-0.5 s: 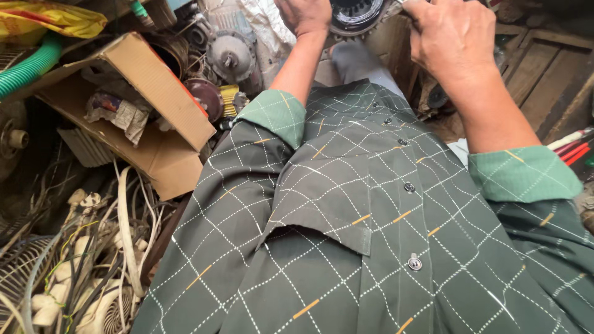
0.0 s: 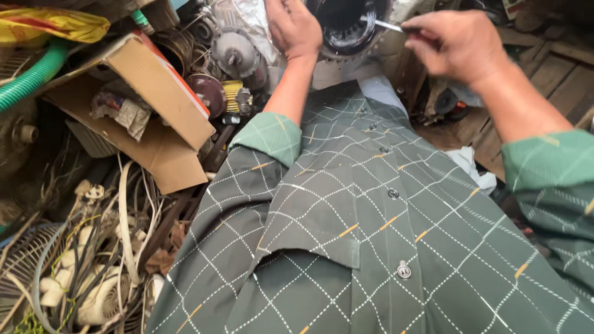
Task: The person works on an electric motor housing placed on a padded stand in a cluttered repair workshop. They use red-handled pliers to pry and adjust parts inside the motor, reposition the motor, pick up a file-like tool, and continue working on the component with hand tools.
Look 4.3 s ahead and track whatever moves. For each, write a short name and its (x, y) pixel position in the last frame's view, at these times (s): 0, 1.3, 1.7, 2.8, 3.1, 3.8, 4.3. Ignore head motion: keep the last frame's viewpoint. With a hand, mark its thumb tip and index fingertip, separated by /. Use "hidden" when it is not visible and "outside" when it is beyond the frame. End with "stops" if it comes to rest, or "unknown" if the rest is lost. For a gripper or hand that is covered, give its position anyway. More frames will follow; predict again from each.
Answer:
round black motor stator: (345, 22) hidden outside outside outside outside outside
red-handled screwdriver: (410, 31) (383, 67) (452, 122) (543, 164) (543, 164) hidden hidden
red-handled pliers: hidden hidden hidden (544, 149) (544, 149) (358, 65) (347, 61)
right hand: (412, 49)/(411, 32) (377, 73)/(387, 59) (434, 120)/(449, 115) unknown

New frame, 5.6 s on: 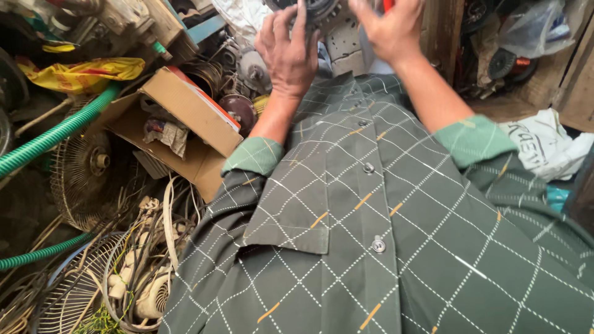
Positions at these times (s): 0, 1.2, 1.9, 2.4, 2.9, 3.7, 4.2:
round black motor stator: (311, 6) (307, 3) (315, 8) (308, 6) outside outside outside
red-handled pliers: (387, 5) (361, 35) (355, 36) (357, 19) outside outside outside
left hand: (316, 34)/(299, 2) (328, 38)/(310, 9) (327, 23)/outside (310, 35)/(287, 21) outside (302, 14)/(293, 2) outside
right hand: (359, 12)/(381, 2) (365, 52)/(359, 48) (355, 51)/(353, 51) (342, 38)/(355, 24) (325, 5)/outside (311, 25)/outside (353, 24)/outside

